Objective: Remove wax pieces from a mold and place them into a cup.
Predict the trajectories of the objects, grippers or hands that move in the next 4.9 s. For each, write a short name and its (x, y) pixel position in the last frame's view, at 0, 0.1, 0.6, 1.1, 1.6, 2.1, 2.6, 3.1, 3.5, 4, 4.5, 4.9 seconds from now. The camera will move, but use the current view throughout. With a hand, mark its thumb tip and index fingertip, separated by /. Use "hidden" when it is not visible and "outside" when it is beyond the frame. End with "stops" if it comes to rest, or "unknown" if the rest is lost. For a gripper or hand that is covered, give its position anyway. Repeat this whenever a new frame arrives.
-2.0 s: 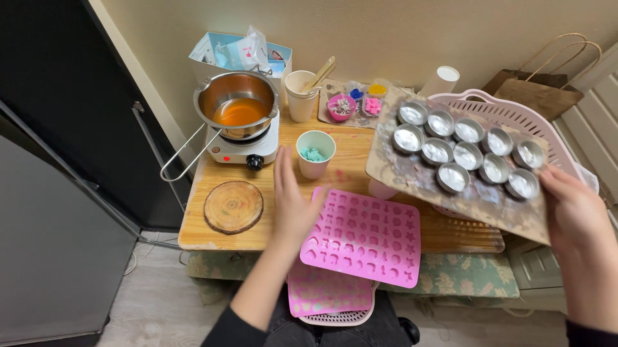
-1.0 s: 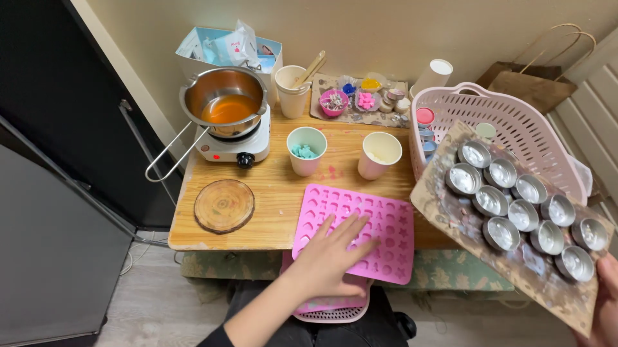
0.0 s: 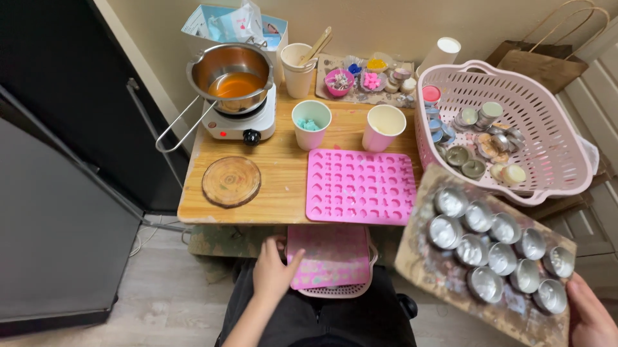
wax-stained cardboard sheet: (488, 258) (470, 267) (446, 283) (447, 286) (445, 286) (444, 296) (406, 278) (395, 266) (389, 267) (381, 267) (388, 268) (381, 268)
pink silicone mold filled with white wax: (328, 257) (328, 257) (327, 263) (323, 264) (309, 268) (304, 274) (298, 272) (291, 270) (288, 268) stops
batch of aluminum tealight cups: (501, 254) (481, 261) (451, 272) (453, 274) (451, 276) (445, 289) (402, 264) (390, 251) (367, 249) (354, 252) (346, 255) (333, 259)
left hand: (301, 251)/(285, 241) (300, 259)/(281, 255) (300, 258)/(286, 258) (302, 248)/(296, 239) (304, 253)/(312, 249) (296, 260)/(305, 255) (296, 256)/(304, 250) (290, 253)/(299, 247) (287, 250)/(297, 245) stops
right hand: (575, 284)/(553, 262) (560, 288)/(541, 268) (530, 300)/(517, 284) (528, 303)/(514, 288) (527, 304)/(514, 289) (525, 313)/(515, 296) (473, 277)/(467, 268) (447, 253)/(449, 248) (436, 256)/(442, 252) (415, 256)/(422, 252) (419, 256)/(431, 249) (405, 257)/(418, 249)

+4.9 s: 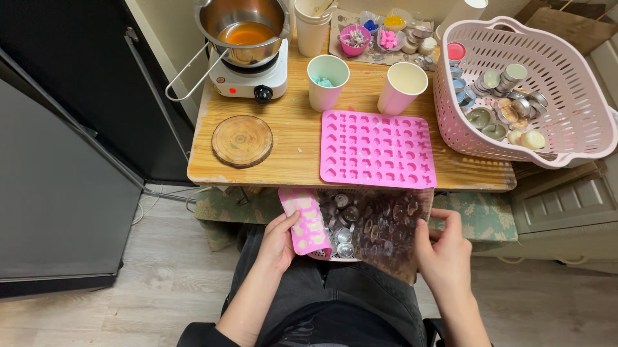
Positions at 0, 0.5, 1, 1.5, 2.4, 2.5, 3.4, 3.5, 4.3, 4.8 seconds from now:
wax-stained cardboard sheet: (394, 232) (425, 242) (479, 264) (491, 234) (340, 197) (299, 172) (250, 142) stops
pink silicone mold filled with white wax: (305, 222) (303, 221) (308, 224) (307, 222) (313, 251) (311, 241) (317, 227) (318, 228) (355, 243) (370, 242)
left hand: (295, 212)/(305, 207) (294, 212)/(304, 206) (296, 213)/(305, 208) (296, 212)/(305, 205) (288, 211)/(302, 202) (288, 214)/(302, 209) (306, 217)/(318, 211) (307, 217)/(319, 211) (315, 221)/(324, 218) (337, 229)/(331, 216)
right hand: (418, 222)/(433, 215) (473, 243)/(487, 236) (547, 282)/(554, 281) (526, 262)/(524, 260) (428, 190)/(416, 180) (384, 168)/(374, 158) (370, 221)/(364, 230) (365, 233)/(353, 234) (395, 230)/(376, 230) (401, 226)/(382, 226)

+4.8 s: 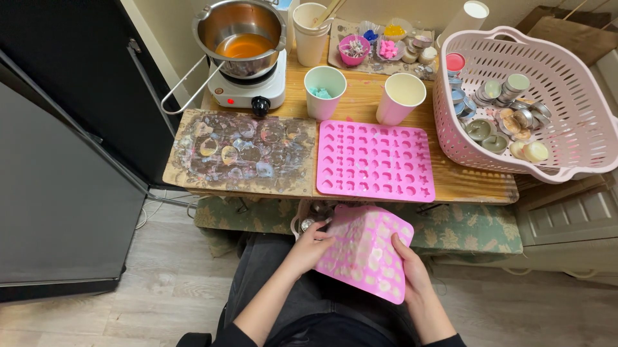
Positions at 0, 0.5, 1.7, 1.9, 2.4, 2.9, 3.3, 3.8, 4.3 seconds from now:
paper cup of white wax pieces: (402, 98) (402, 98) (360, 150) stops
pink silicone mold filled with white wax: (365, 252) (374, 251) (379, 253) (389, 260) (379, 249) (366, 257) (362, 254) stops
small white wax piece: hidden hidden hidden hidden (395, 212) (384, 210) (378, 212) (376, 211) (374, 208)
left hand: (332, 239)/(327, 225) (395, 150)/(393, 122) (343, 171)/(343, 163) (346, 174)/(347, 154) (387, 221)/(388, 199) (377, 218)/(381, 197) (376, 217)/(376, 199) stops
right hand: (396, 236)/(378, 235) (399, 234)/(377, 232) (405, 235)/(386, 234) (413, 241)/(395, 242) (397, 224)/(387, 221) (384, 223)/(378, 222) (378, 225)/(373, 222) (375, 223)/(371, 215) (376, 222)/(374, 217)

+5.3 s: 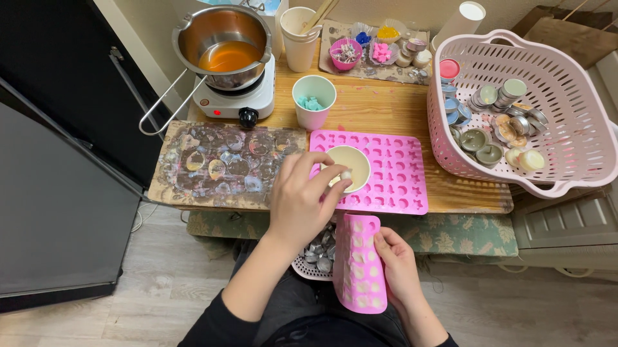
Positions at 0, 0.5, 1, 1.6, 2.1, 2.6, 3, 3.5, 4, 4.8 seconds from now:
left hand: (346, 181)/(342, 171) (362, 242)/(354, 220) (365, 244)/(356, 217) (365, 241)/(359, 216) (364, 238)/(361, 216) (358, 235)/(359, 219) (353, 221)/(350, 208) (353, 188)/(347, 167) (373, 251)/(367, 224) (371, 242)/(367, 220)
right hand: (378, 234)/(368, 233) (377, 233)/(360, 228) (373, 236)/(361, 231) (373, 236)/(361, 230) (369, 237)/(359, 230) (368, 236)/(357, 227) (380, 233)/(362, 227) (387, 231)/(366, 228) (382, 242)/(376, 245) (376, 241)/(362, 232)

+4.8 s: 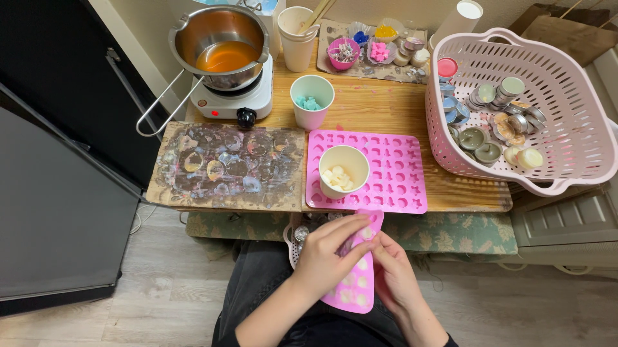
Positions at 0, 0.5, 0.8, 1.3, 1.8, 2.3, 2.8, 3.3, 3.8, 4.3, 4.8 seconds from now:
pink silicone mold filled with white wax: (354, 266) (379, 268) (374, 268) (331, 253) (324, 254) (325, 257) (323, 257) (322, 254) (312, 255) (243, 237) (241, 223)
small white wax piece: hidden hidden hidden hidden (383, 226) (388, 220) (387, 221) (376, 217) (368, 215) (298, 195) (283, 174)
left hand: (370, 242)/(366, 220) (322, 243)/(319, 231) (311, 240)/(338, 237) (290, 253)/(299, 230) (282, 250)/(291, 236) (279, 256)/(291, 242) (278, 257)/(289, 242) (282, 254)/(290, 240) (273, 255)/(280, 241) (198, 246)/(204, 227) (206, 233)/(211, 214)
right hand: (375, 241)/(361, 232) (398, 244)/(378, 231) (407, 240)/(388, 226) (401, 233)/(385, 229) (384, 236)/(373, 235) (389, 231)/(376, 223) (386, 231)/(374, 222) (381, 227)/(380, 210) (366, 222)/(366, 210) (297, 201)/(299, 189) (282, 179)/(286, 168)

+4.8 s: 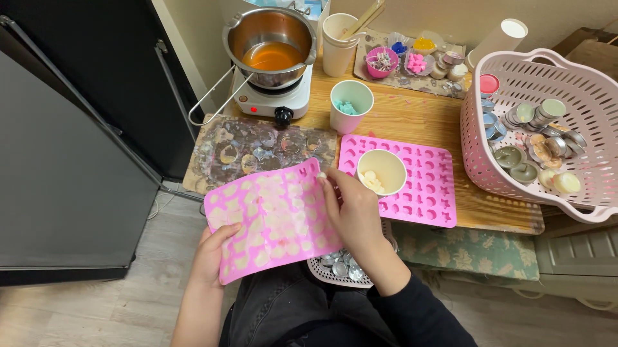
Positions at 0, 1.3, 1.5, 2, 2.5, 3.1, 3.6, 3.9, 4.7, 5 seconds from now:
paper cup of white wax pieces: (380, 173) (380, 173) (380, 173) (380, 173) (380, 173) (380, 173) (380, 173) (388, 185) (405, 150) (398, 157)
pink silicone mold filled with white wax: (273, 220) (277, 216) (281, 213) (286, 196) (286, 190) (290, 188) (284, 189) stops
left hand: (237, 226)/(242, 208) (242, 241)/(246, 225) (244, 237)/(247, 222) (246, 211)/(240, 197) (235, 185)/(232, 182) (312, 156)/(326, 158) (400, 123)/(421, 118) (408, 152)/(414, 121) (412, 174)/(414, 114) (395, 190)/(382, 129)
right hand: (321, 181)/(326, 171) (347, 232)/(334, 235) (351, 228)/(340, 230) (352, 222)/(343, 225) (350, 229)/(337, 229) stops

